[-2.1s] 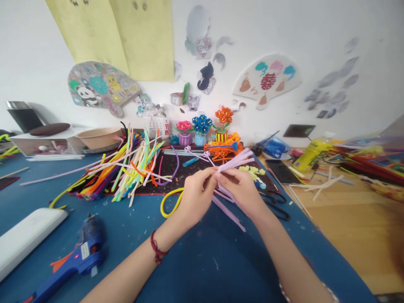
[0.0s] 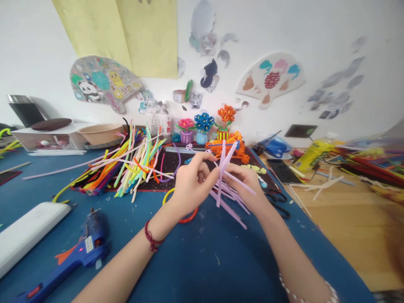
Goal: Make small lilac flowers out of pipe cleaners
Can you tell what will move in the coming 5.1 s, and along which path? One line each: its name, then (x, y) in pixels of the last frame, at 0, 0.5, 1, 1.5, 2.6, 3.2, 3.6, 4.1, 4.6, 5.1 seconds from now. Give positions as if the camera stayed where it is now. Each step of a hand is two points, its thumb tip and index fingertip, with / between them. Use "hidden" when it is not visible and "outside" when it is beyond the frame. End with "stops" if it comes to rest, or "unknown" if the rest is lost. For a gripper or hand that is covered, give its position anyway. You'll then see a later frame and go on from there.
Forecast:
lilac pipe cleaner flower in progress: (222, 169) (219, 172) (219, 168) (224, 163) (219, 180) (222, 179) (220, 176) (219, 173) (222, 172) (217, 178)
left hand: (218, 172)/(218, 168) (217, 175)/(216, 177) (219, 171)/(218, 175) (220, 165)/(214, 168) (223, 180)/(217, 184) (222, 169)/(213, 173) (222, 167)/(214, 170) (219, 169)/(215, 160) (220, 178)/(223, 177) (227, 191)/(211, 190)
right hand: (219, 176)/(219, 180) (217, 175)/(221, 172) (227, 164)/(224, 168) (233, 162)/(231, 164) (220, 174)/(224, 179) (227, 167)/(226, 170) (227, 172)/(218, 173) (221, 174)/(220, 173) (222, 172)/(217, 173) (217, 176)/(217, 181)

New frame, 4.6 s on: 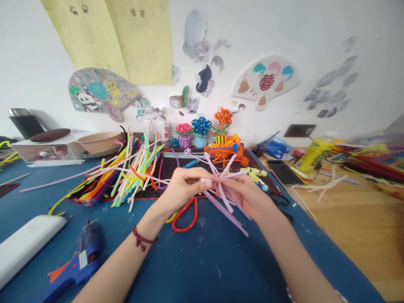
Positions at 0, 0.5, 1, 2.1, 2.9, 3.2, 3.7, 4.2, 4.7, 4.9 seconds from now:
left hand: (216, 185)/(219, 184) (224, 199)/(208, 198) (218, 183)/(205, 190) (218, 187)/(203, 193) (221, 182)/(218, 184) (219, 183)/(218, 186) (218, 180)/(214, 184) (218, 179)/(214, 187) (217, 191)/(217, 194) (215, 174)/(210, 187)
right hand: (219, 178)/(214, 179) (213, 182)/(215, 188) (220, 178)/(216, 182) (218, 184)/(215, 185) (218, 178)/(219, 179) (221, 180)/(221, 184) (220, 179)/(220, 181) (217, 181)/(217, 182) (217, 181)/(218, 186) (218, 176)/(220, 181)

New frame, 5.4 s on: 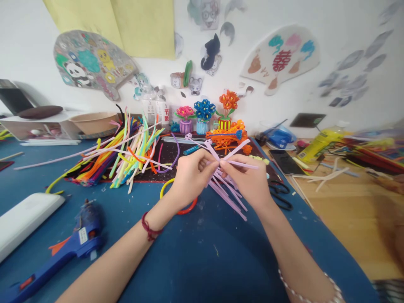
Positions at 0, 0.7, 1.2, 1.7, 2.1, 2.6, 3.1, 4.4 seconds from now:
lilac pipe cleaner flower in progress: (220, 162) (220, 160) (222, 160) (223, 161) (224, 161) (228, 157) (225, 163) (220, 167)
left hand: (219, 163)/(217, 168) (213, 159)/(215, 167) (220, 162)/(218, 168) (221, 159)/(219, 170) (223, 159)/(220, 159) (222, 162)/(223, 160) (228, 167)/(221, 168) (219, 173)/(213, 172)
right hand: (221, 161)/(221, 169) (225, 161)/(222, 164) (224, 161)/(223, 168) (225, 162)/(224, 167) (225, 160)/(223, 164) (231, 158)/(222, 157) (223, 164)/(220, 166) (221, 170)/(221, 169)

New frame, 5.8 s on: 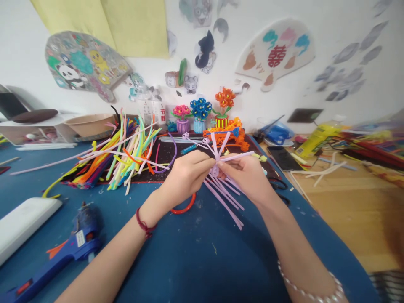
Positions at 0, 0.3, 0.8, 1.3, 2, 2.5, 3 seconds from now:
left hand: (211, 168)/(217, 171) (212, 163)/(214, 165) (214, 160)/(209, 168) (215, 162)/(214, 165) (216, 158)/(216, 165) (213, 162)/(211, 169) (213, 164)/(214, 170)
right hand: (214, 163)/(216, 166) (216, 161)/(216, 164) (218, 159)/(216, 161) (217, 160)/(214, 162) (222, 160)/(214, 160) (216, 163)/(213, 166) (217, 168)/(219, 174)

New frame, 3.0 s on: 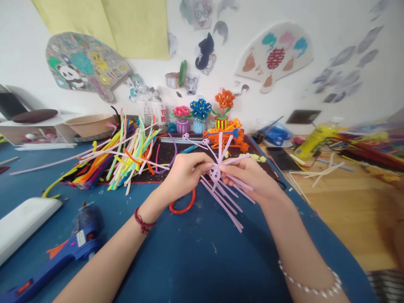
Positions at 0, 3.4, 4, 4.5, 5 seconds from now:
lilac pipe cleaner flower in progress: (218, 167) (209, 163) (206, 160) (189, 151) (171, 143)
single lilac pipe cleaner: hidden hidden hidden (261, 220) (235, 186)
left hand: (213, 165)/(214, 171) (211, 162)/(207, 168) (208, 159)/(206, 164) (191, 150)/(189, 153) (171, 143)/(170, 146)

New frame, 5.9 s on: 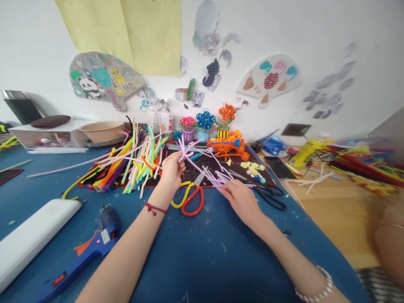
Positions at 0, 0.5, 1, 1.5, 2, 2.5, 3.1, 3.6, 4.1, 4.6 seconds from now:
lilac pipe cleaner flower in progress: (184, 154) (183, 154) (183, 154) (183, 154) (183, 155) (186, 154) (208, 159) (208, 156) (212, 162) (215, 161)
bunch of cut lilac pipe cleaners: (219, 180) (219, 180) (219, 180) (219, 181) (223, 184) (249, 176) (265, 189) stops
left hand: (185, 152)/(182, 156) (184, 152)/(182, 155) (182, 152)/(181, 155) (183, 153)/(181, 156) (182, 154)/(179, 156) (187, 151)/(183, 156) (209, 157)/(208, 158) (211, 158)/(208, 161) (216, 162)/(212, 173) (218, 164)/(215, 177)
right hand: (223, 188)/(223, 194) (232, 201)/(240, 213) (244, 222)/(245, 225) (227, 193)/(224, 177) (237, 197)/(225, 185) (248, 178)/(249, 166) (208, 163)/(206, 164) (217, 161)/(218, 158) (214, 164)/(214, 166) (217, 164)/(217, 168)

